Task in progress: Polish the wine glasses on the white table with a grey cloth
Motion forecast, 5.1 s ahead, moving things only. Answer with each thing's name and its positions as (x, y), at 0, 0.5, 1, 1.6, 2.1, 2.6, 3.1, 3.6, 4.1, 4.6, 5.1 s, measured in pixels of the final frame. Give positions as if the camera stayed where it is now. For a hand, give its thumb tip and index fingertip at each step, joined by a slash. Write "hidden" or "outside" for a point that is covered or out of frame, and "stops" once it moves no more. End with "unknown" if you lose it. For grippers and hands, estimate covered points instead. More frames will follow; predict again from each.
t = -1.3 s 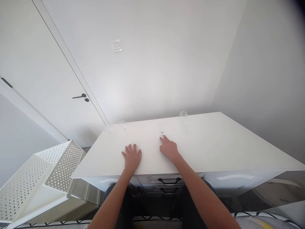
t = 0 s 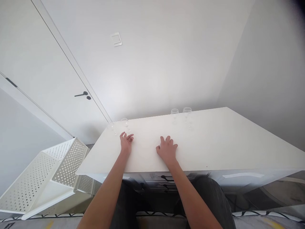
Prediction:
small clear wine glass: (125, 123) (128, 124) (152, 134) (150, 132) (151, 132) (150, 131) (153, 132) (152, 133) (153, 134) (153, 134) (156, 134)
grey cloth: hidden (163, 144) (164, 140) (160, 139) (157, 138) (156, 137) (158, 138) (155, 137) (156, 137) (156, 137) (166, 137)
left hand: (125, 134)/(125, 132) (125, 125)/(129, 125) (151, 132)/(152, 130) (152, 134)/(152, 129) (151, 135)/(153, 130) (152, 137)/(152, 131) (154, 137)/(154, 131) (151, 135)/(150, 134) (152, 136)/(156, 134) (152, 136)/(156, 133) (154, 138)/(158, 131)
right hand: (161, 146)/(162, 140) (160, 140)/(159, 142) (161, 141)/(161, 137) (161, 141)/(158, 136) (158, 143)/(157, 139) (158, 140)/(155, 135) (158, 141)/(157, 134) (158, 142)/(156, 133) (159, 143)/(156, 135) (160, 143)/(155, 136) (165, 139)/(163, 135)

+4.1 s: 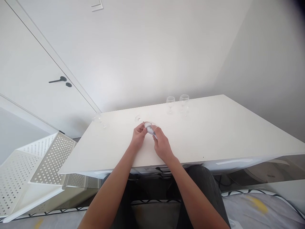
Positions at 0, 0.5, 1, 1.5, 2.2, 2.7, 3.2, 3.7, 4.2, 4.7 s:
small clear wine glass: (146, 125) (146, 126) (149, 125) (146, 126) (155, 138) (154, 131) (153, 135) (153, 137) (154, 137) (158, 143)
grey cloth: (150, 129) (150, 128) (161, 128) (155, 129) (164, 135) (177, 122) (164, 129) (160, 129) (165, 129) (164, 138)
left hand: (146, 127)/(150, 125) (146, 128)/(150, 124) (148, 130)/(152, 122) (148, 131)/(149, 124) (153, 140)/(161, 133) (154, 133)/(158, 126) (151, 130)/(158, 132) (150, 128)/(158, 136) (151, 131)/(159, 140) (150, 145)/(157, 150)
right hand: (154, 135)/(150, 126) (154, 135)/(149, 127) (160, 130)/(158, 126) (155, 132)/(153, 126) (164, 137)/(159, 130) (183, 124)/(180, 121) (169, 132)/(163, 126) (159, 132)/(160, 122) (161, 133)/(157, 126) (162, 133)/(157, 135)

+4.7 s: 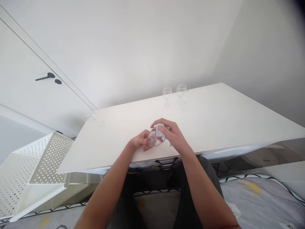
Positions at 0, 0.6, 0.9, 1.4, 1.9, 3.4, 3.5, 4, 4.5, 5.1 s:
small clear wine glass: (155, 137) (149, 135) (155, 138) (149, 122) (147, 122) (147, 122) (146, 123) (144, 124) (144, 123) (140, 124)
grey cloth: (161, 132) (151, 131) (161, 131) (162, 123) (153, 125) (150, 122) (148, 126) (146, 133) (151, 128) (144, 139)
left hand: (146, 140)/(155, 144) (153, 128)/(151, 136) (149, 138)/(153, 143) (144, 119)/(154, 118) (143, 118)/(150, 115) (138, 121)/(154, 122) (138, 120)/(151, 119) (139, 127)/(148, 117) (146, 129)/(151, 121) (133, 123)/(145, 120)
right hand: (159, 127)/(153, 129) (150, 129)/(144, 126) (157, 120)/(153, 124) (163, 121)/(164, 117) (151, 127)/(151, 122) (149, 130)/(147, 130) (146, 132)/(146, 131) (145, 133)/(146, 132) (152, 133)/(152, 128) (144, 134)/(146, 138)

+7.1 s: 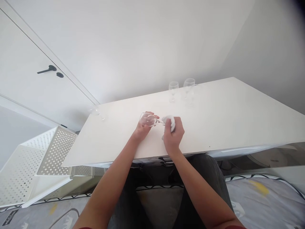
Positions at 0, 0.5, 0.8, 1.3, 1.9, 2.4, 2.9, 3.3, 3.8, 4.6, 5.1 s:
small clear wine glass: (150, 120) (144, 121) (144, 121) (144, 120) (154, 118) (157, 117) (183, 106) (181, 104) (177, 96) stops
clear wine glass: (97, 112) (97, 112) (97, 112) (97, 112) (97, 112) (97, 112) (97, 112) (97, 112) (97, 112) (97, 112) (103, 111)
grey cloth: (169, 123) (161, 130) (164, 127) (160, 122) (156, 138) (159, 132) (179, 123) (177, 123) (175, 122) (175, 122) (176, 119)
left hand: (147, 126)/(152, 115) (141, 128)/(148, 116) (142, 127)/(149, 115) (138, 124)/(149, 114) (155, 123)/(155, 114) (155, 121)/(157, 112) (145, 112)/(150, 115) (145, 112)/(149, 115) (146, 112)/(150, 116) (92, 123)/(100, 118) (97, 112)/(103, 111)
right hand: (169, 119)/(167, 126) (160, 120)/(161, 128) (161, 122)/(165, 129) (160, 124)/(161, 126) (159, 138)/(153, 133) (161, 135)/(157, 130) (180, 126)/(178, 121) (179, 125)/(176, 121) (177, 124)/(174, 121) (176, 123)/(173, 121) (176, 120)/(173, 120)

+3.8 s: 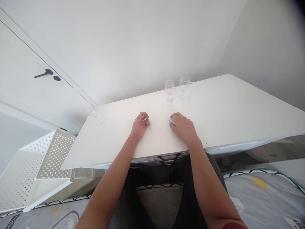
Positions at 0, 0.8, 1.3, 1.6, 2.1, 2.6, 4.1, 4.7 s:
clear wine glass: (95, 113) (95, 113) (102, 112) (148, 113) (151, 111) (144, 111) (148, 108) (149, 110)
grey cloth: (172, 121) (172, 121) (172, 118) (168, 116) (158, 119) (149, 117) (152, 116) (156, 116)
left hand: (142, 112)/(147, 116) (90, 125)/(98, 120) (94, 114)/(100, 112) (140, 109)/(142, 109) (146, 112)/(149, 110) (143, 111)/(144, 108) (144, 112)/(148, 107) (150, 114)/(150, 109)
right hand: (173, 123)/(171, 120) (173, 122)/(170, 120) (172, 119)/(170, 119) (169, 115)/(165, 117) (159, 119)/(158, 118) (152, 126)/(147, 113) (153, 120)/(150, 118) (156, 120)/(153, 117)

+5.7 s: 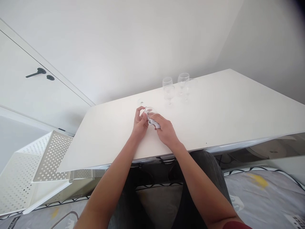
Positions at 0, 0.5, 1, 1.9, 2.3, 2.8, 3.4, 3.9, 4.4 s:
left hand: (145, 113)/(145, 109) (144, 113)/(145, 110) (137, 110)/(144, 108) (146, 116)/(151, 107) (144, 113)/(151, 108) (145, 114)/(149, 107) (147, 112)/(149, 107) (147, 112)/(150, 107) (143, 110)/(151, 107)
right hand: (155, 125)/(147, 118) (156, 124)/(148, 116) (153, 122)/(148, 115) (153, 120)/(151, 116) (154, 121)/(151, 117) (156, 118)/(154, 118) (158, 116)/(159, 117) (156, 117)/(157, 117) (155, 120)/(154, 117)

